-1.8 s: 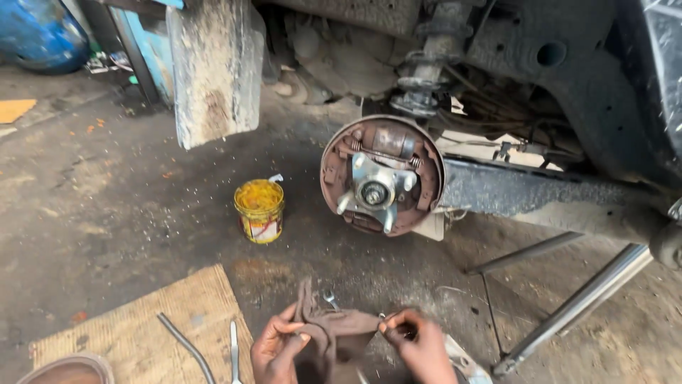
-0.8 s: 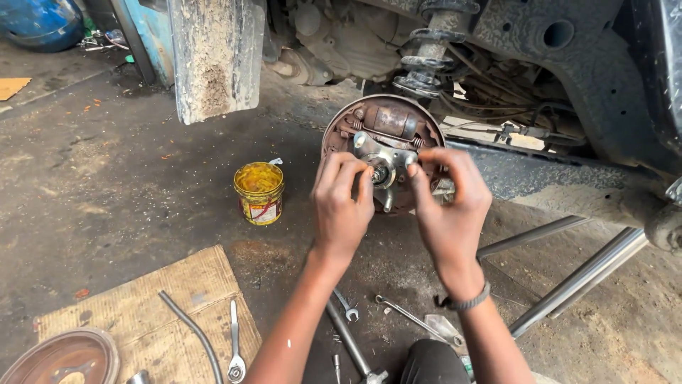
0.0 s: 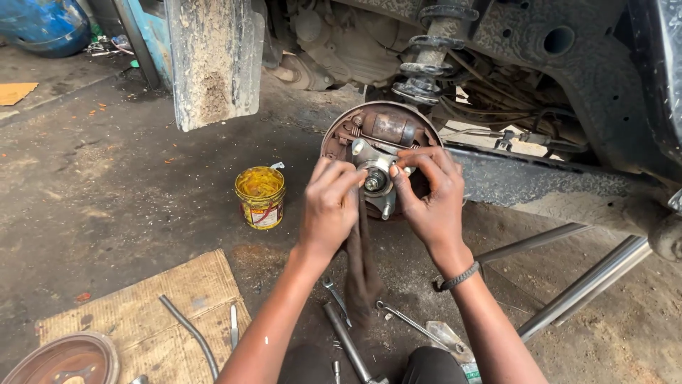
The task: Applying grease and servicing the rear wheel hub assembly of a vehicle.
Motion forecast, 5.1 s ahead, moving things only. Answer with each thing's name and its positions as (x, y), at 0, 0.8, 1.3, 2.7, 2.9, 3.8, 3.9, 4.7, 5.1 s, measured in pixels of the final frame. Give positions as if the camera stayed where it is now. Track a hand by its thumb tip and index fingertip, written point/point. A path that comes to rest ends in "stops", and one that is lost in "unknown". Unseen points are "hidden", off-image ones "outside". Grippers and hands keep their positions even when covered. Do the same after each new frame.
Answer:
brown cloth rag: (362, 267) (362, 265) (337, 244) (358, 270) (366, 258) (349, 269) (348, 270) (321, 267) (319, 255)
left hand: (353, 182)/(362, 171) (348, 187)/(364, 165) (353, 179)/(365, 166) (368, 198)/(366, 189) (370, 199)/(368, 189) (363, 194)/(365, 182) (365, 193)/(364, 183) (366, 194)/(359, 197) (362, 196)/(357, 197)
right hand: (394, 170)/(401, 168) (392, 171)/(397, 163) (390, 176)/(398, 164) (386, 215)/(402, 167) (380, 213)/(402, 169) (427, 188)/(362, 148) (413, 175)/(360, 146) (403, 179)/(357, 150) (387, 208)/(390, 160)

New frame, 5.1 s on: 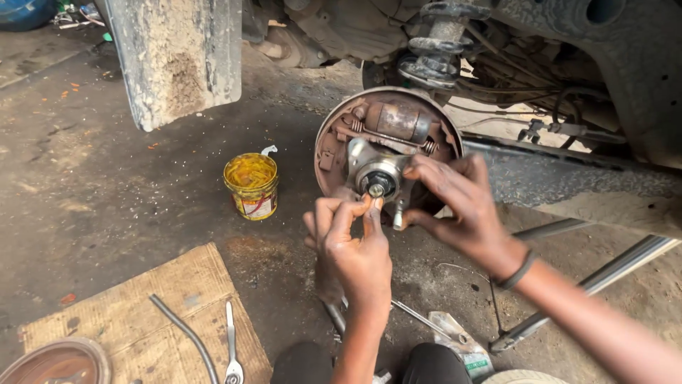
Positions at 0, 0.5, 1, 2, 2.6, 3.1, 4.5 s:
brown cloth rag: (327, 279) (327, 280) (321, 262) (309, 248) (347, 264) (345, 270) (358, 229)
silver four-stud wheel hub: (378, 185) (395, 188) (388, 184) (385, 189) (394, 198) (391, 197) (390, 190)
left hand: (376, 208)/(370, 210) (383, 207)/(376, 184) (383, 207)/(377, 196) (369, 208)/(366, 201) (368, 205)/(353, 149) (356, 198)/(362, 193) (382, 210)/(374, 212)
right hand: (403, 219)/(411, 167) (420, 227)/(413, 162) (434, 186)/(358, 168) (431, 207)/(396, 156) (435, 220)/(402, 162) (435, 218)/(401, 160) (427, 219)/(411, 166)

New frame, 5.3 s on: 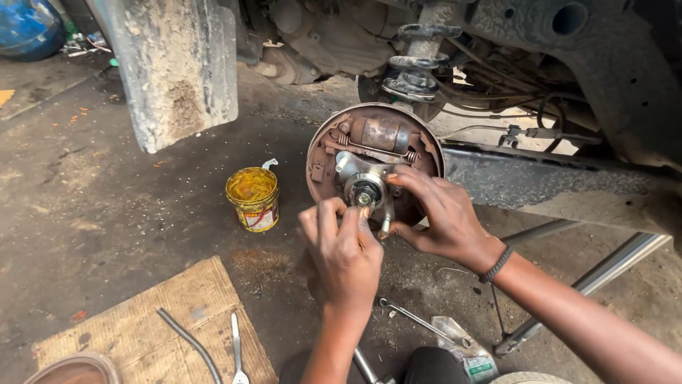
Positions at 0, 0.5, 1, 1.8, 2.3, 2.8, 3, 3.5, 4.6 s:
brown cloth rag: (314, 275) (304, 245) (326, 303) (345, 300) (348, 322) (358, 309) (360, 309) (308, 273) (357, 207)
left hand: (363, 216)/(362, 210) (380, 205)/(378, 217) (307, 274)/(312, 267) (330, 292)/(333, 274) (341, 291)/(347, 268) (388, 257)/(382, 252) (371, 250)/(368, 236) (364, 192)/(367, 188) (364, 215)/(360, 194)
right hand: (393, 229)/(396, 175) (378, 224)/(401, 193) (364, 242)/(397, 195) (371, 314)/(365, 299) (398, 285)/(402, 275) (369, 279)/(384, 251) (368, 259)/(373, 241) (408, 206)/(414, 195) (393, 201)/(395, 191)

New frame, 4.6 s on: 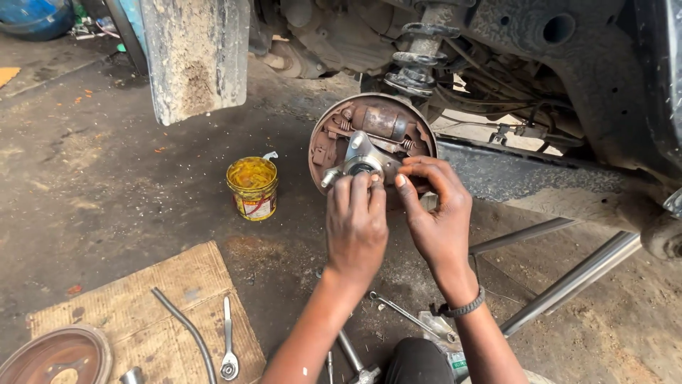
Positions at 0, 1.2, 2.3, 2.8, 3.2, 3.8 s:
brown cloth rag: (368, 187) (382, 203) (373, 182) (385, 251) (368, 247) (373, 240)
left hand: (374, 195)/(372, 174) (374, 192)/(375, 177) (374, 193)/(386, 173) (358, 166)/(355, 163) (362, 166)/(363, 158) (360, 171)/(369, 159)
right hand: (402, 181)/(404, 172) (390, 184)/(377, 166) (426, 189)/(425, 178) (423, 202)/(421, 187) (407, 197)/(410, 182) (403, 203)/(407, 192)

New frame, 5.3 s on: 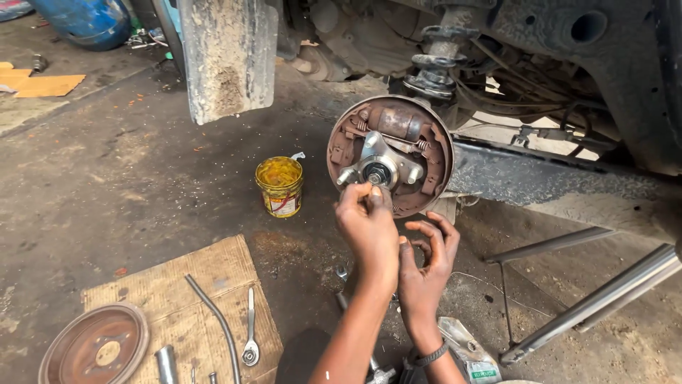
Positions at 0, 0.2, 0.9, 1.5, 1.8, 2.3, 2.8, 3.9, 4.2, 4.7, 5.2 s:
brown cloth rag: (368, 219) (391, 205) (380, 232) (381, 271) (378, 276) (384, 279) (412, 274) (336, 293) (366, 274) (385, 218) (371, 280)
left hand: (378, 191)/(379, 190) (381, 188)/(384, 187) (369, 236)/(373, 220) (327, 221)/(309, 198) (344, 258)/(344, 261) (351, 285)/(333, 269) (388, 305)/(373, 269) (367, 221)/(368, 212) (368, 200)/(360, 184) (380, 182)/(378, 178) (371, 177)/(366, 158)
right hand: (403, 241)/(409, 226) (403, 244)/(412, 225) (389, 261)/(400, 239) (407, 251)/(406, 251) (418, 217)/(402, 219) (435, 235)/(423, 234) (457, 270)/(441, 262) (374, 220)/(374, 196) (377, 216)/(383, 205) (389, 214)/(393, 198) (385, 216)/(386, 204)

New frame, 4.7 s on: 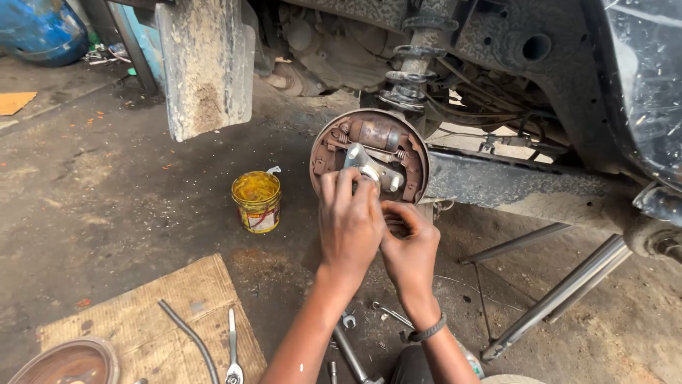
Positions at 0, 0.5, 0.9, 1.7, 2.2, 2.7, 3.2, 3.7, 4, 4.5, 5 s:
brown cloth rag: (379, 224) (369, 284) (326, 260) (354, 203) (356, 302) (364, 222) (355, 245) (369, 256) (346, 250) (355, 253) (344, 263)
left hand: (373, 190)/(370, 186) (363, 186)/(358, 168) (364, 196)/(369, 189) (364, 207)/(366, 182) (350, 203)/(359, 182) (365, 207)/(364, 191) (353, 195)/(352, 183) (354, 190)/(350, 187) (335, 180)/(340, 170) (361, 184)/(370, 172) (326, 214)/(330, 208)
right hand: (381, 220)/(383, 204) (376, 223)/(377, 211) (382, 218)/(382, 207) (396, 200)/(401, 189) (395, 205)/(401, 195) (380, 210)/(374, 188) (368, 225)/(362, 191) (374, 228)/(377, 206) (387, 240)/(386, 228) (374, 233)/(374, 224) (396, 237)/(397, 228)

